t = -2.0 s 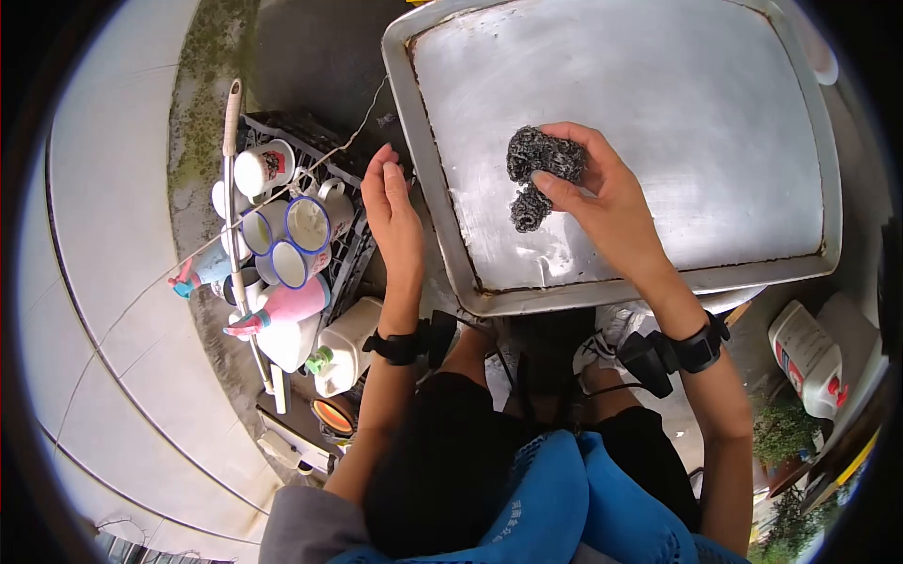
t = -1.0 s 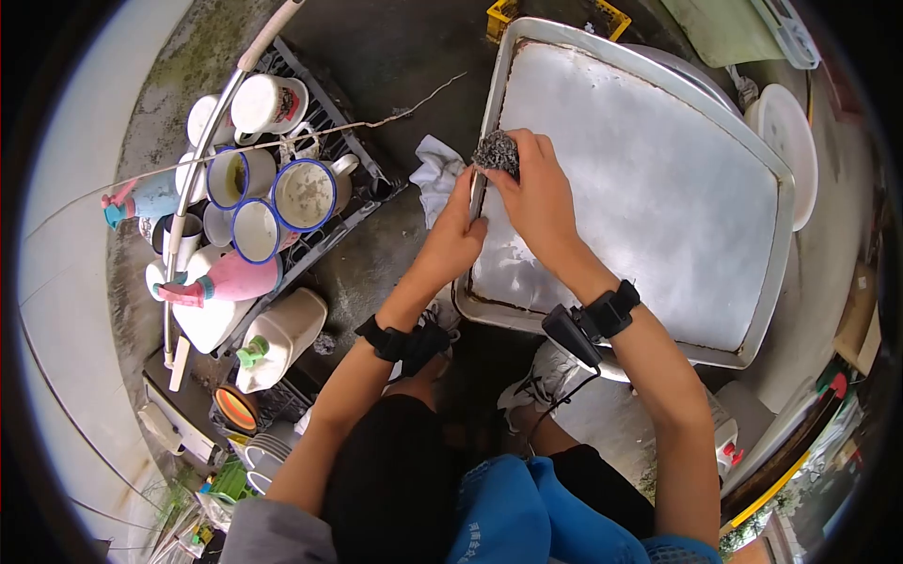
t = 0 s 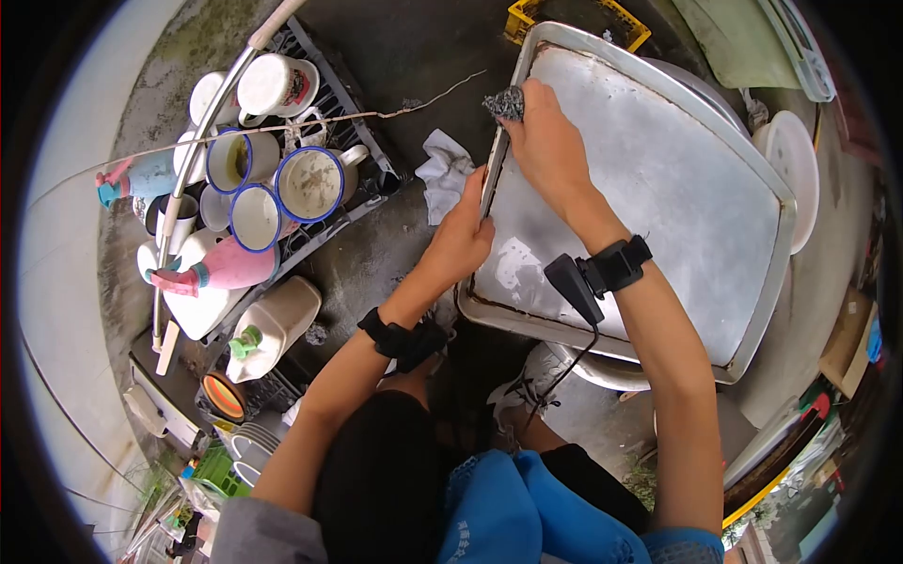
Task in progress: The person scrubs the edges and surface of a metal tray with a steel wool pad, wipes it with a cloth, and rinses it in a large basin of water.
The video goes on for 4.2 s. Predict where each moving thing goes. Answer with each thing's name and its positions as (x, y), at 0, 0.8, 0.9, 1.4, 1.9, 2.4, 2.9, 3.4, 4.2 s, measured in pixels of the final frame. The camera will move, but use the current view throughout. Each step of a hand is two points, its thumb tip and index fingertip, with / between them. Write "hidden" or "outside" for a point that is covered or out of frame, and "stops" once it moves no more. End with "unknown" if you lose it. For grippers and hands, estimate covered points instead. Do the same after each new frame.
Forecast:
large rectangular metal tray: (642, 204) (648, 202) (648, 203) (647, 205) (656, 205) (640, 214) (641, 198) (639, 181) (628, 178)
steel wool pad: (506, 106) (541, 148) (536, 135) (540, 130) (573, 188) (688, 275) (747, 354) (726, 363) hidden
left hand: (484, 221)/(487, 164) (492, 231)/(488, 215) (493, 228)/(489, 205) (487, 240)/(483, 215) (495, 227)/(486, 192) (497, 221)/(484, 187) (481, 169)/(467, 140) (466, 102)/(463, 65) (571, 313)/(589, 294)
right hand: (503, 118)/(522, 102) (526, 140)/(548, 124) (528, 120)/(545, 116) (535, 109)/(548, 107) (562, 205)/(575, 173) (677, 277)/(697, 258) (745, 342)/(756, 338) (726, 354)/(735, 348) (584, 307)/(591, 284)

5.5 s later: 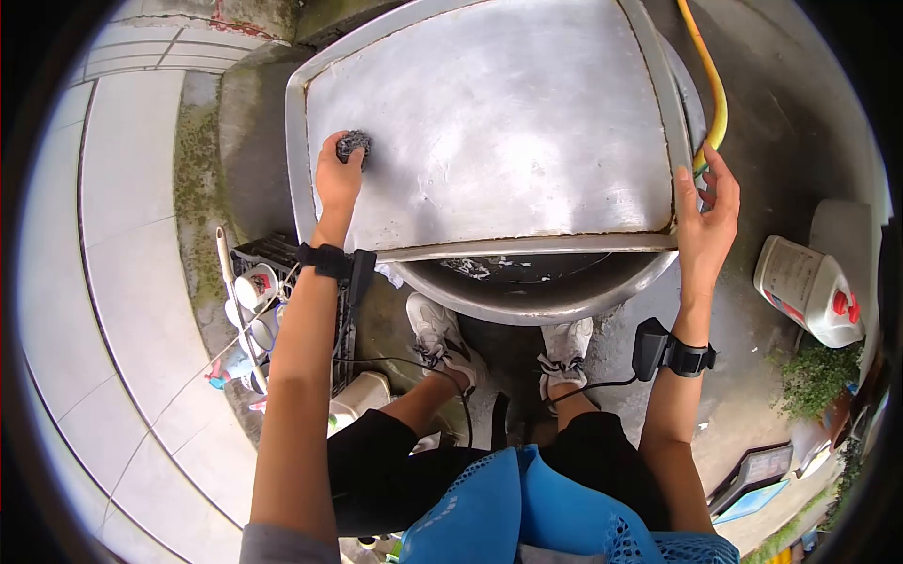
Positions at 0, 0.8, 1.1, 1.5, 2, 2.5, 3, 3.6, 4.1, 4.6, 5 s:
large rectangular metal tray: (487, 120) (459, 137) stops
steel wool pad: (353, 148) (429, 193) (533, 209) (510, 203) (481, 182) (339, 136) (431, 85) (419, 42) (451, 33) (389, 54) (544, 21)
left hand: (365, 145)/(352, 128) (433, 205)/(436, 171) (512, 232)/(542, 208) (495, 228)/(527, 206) (473, 203)/(488, 174) (341, 138)/(329, 127) (423, 94)/(433, 70) (421, 45)/(420, 26) (446, 42)/(445, 29) (389, 60)/(389, 45) (545, 35)/(549, 27)
right hand: (684, 170)/(705, 150) (639, 221)/(648, 192) stops

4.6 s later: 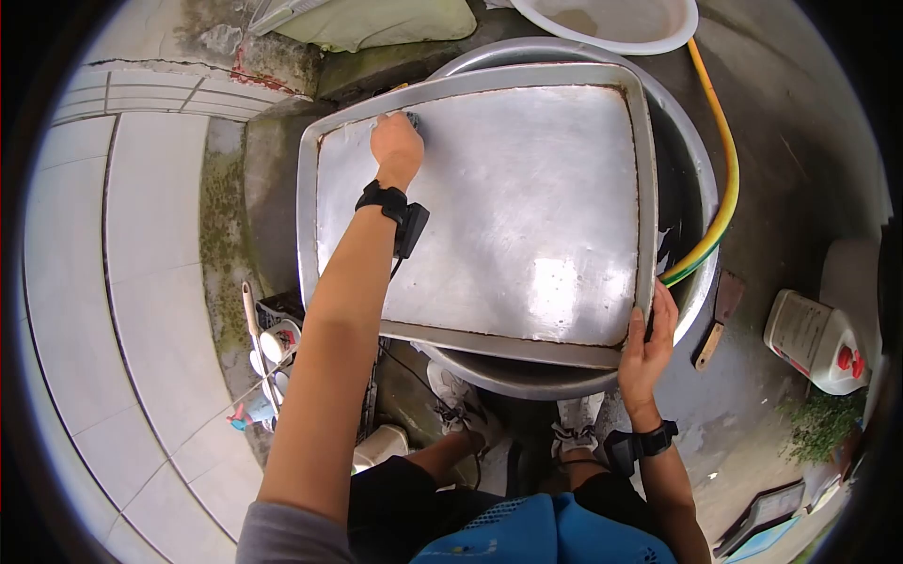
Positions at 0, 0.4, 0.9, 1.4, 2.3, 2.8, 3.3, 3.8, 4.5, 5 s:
large rectangular metal tray: (477, 211) (480, 210) (486, 206) (486, 207) (485, 208) (416, 208) (402, 195) (398, 192) (392, 222) (413, 230)
steel wool pad: (409, 124) (560, 93) (564, 91) (558, 97) (535, 257) (431, 318) (449, 316) (441, 300) (462, 314) (544, 279)
left hand: (409, 131)/(409, 114) (561, 109)/(565, 99) (554, 106)/(556, 93) (548, 109)/(558, 99) (528, 264)/(550, 237) (434, 324)/(434, 296) (451, 323)/(450, 296) (436, 303)/(438, 279) (455, 317)/(463, 294) (438, 340)/(449, 339)

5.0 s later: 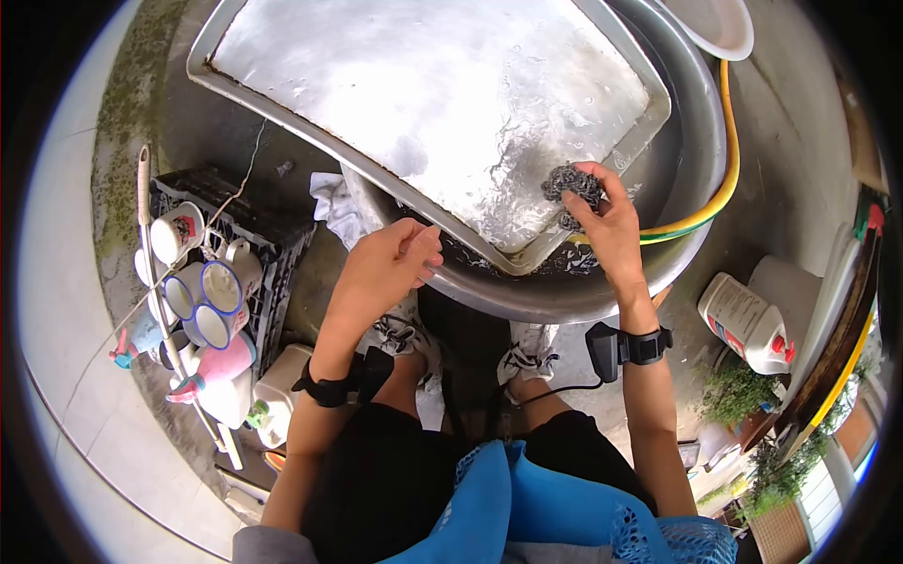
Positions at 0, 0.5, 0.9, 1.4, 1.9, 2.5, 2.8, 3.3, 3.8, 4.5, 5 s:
large rectangular metal tray: (437, 87) (442, 90) (443, 94) (420, 100) (408, 116) (385, 126) (400, 119) (437, 114) (424, 119) (411, 122) (402, 127)
steel wool pad: (573, 192) (623, 182) (673, 179) (630, 191) (621, 192) (610, 192) (656, 177) (470, 191) (428, 218) (422, 236) (392, 270)
left hand: (439, 235)/(440, 237) (431, 192)/(439, 191) (443, 194)/(451, 199) (392, 188)/(397, 206) (276, 131)/(297, 139) (209, 120)/(219, 120) (281, 171)/(291, 177) (317, 178)/(332, 185) (326, 182)/(337, 187) stops
right hand: (564, 198)/(574, 171) (618, 177)/(631, 169) (669, 177)/(684, 167) (631, 200)/(634, 178) (588, 216)/(592, 188) (606, 204)/(611, 179) (653, 177)/(665, 160) (464, 211)/(463, 183) (434, 225)/(423, 208) (428, 238)/(418, 222) (393, 260)/(378, 252)

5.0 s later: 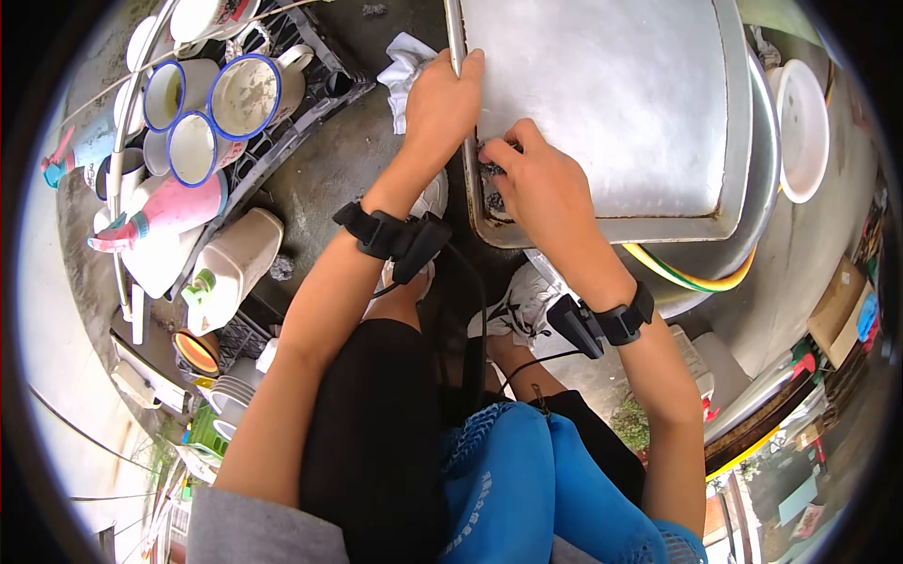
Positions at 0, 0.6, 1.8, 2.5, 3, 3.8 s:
steel wool pad: (497, 186) (494, 200) (497, 198) (507, 201) (632, 170) hidden
right hand: (502, 176)/(495, 160) (506, 188)/(495, 170) (514, 192)/(497, 185) (522, 204)/(513, 205) (626, 165)/(634, 155) (650, 231)/(658, 222)

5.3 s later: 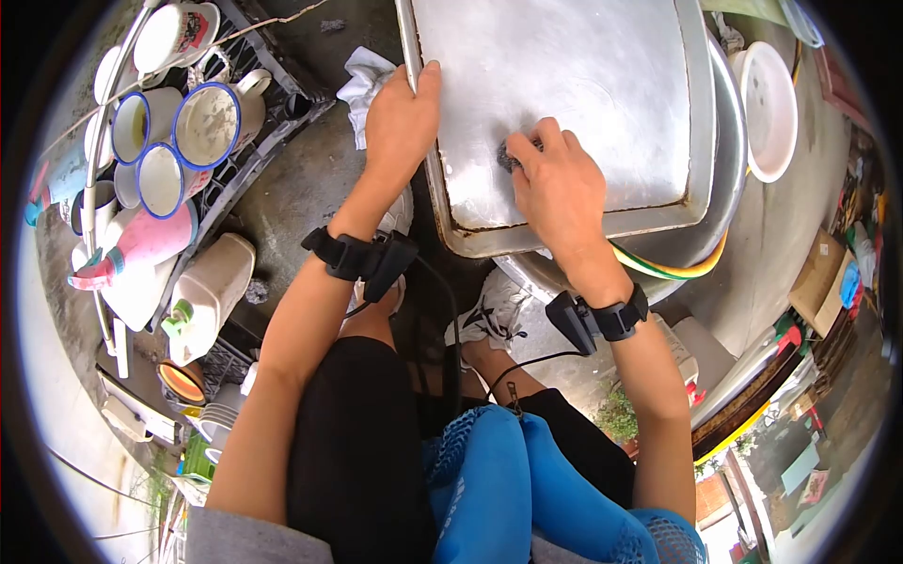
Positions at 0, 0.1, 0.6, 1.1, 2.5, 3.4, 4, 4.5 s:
large rectangular metal tray: (559, 73) (559, 74) (560, 74) (560, 75) (559, 79) (562, 78) stops
steel wool pad: (515, 155) (486, 174) (496, 163) (483, 95) (509, 206) (670, 213) (672, 227) (674, 237)
right hand: (527, 166)/(514, 152) (500, 189)/(488, 179) (514, 174)/(505, 157) (507, 99)/(486, 87) (523, 216)/(512, 212) (664, 214)/(679, 205) (568, 240)/(569, 222) (673, 235)/(680, 219)

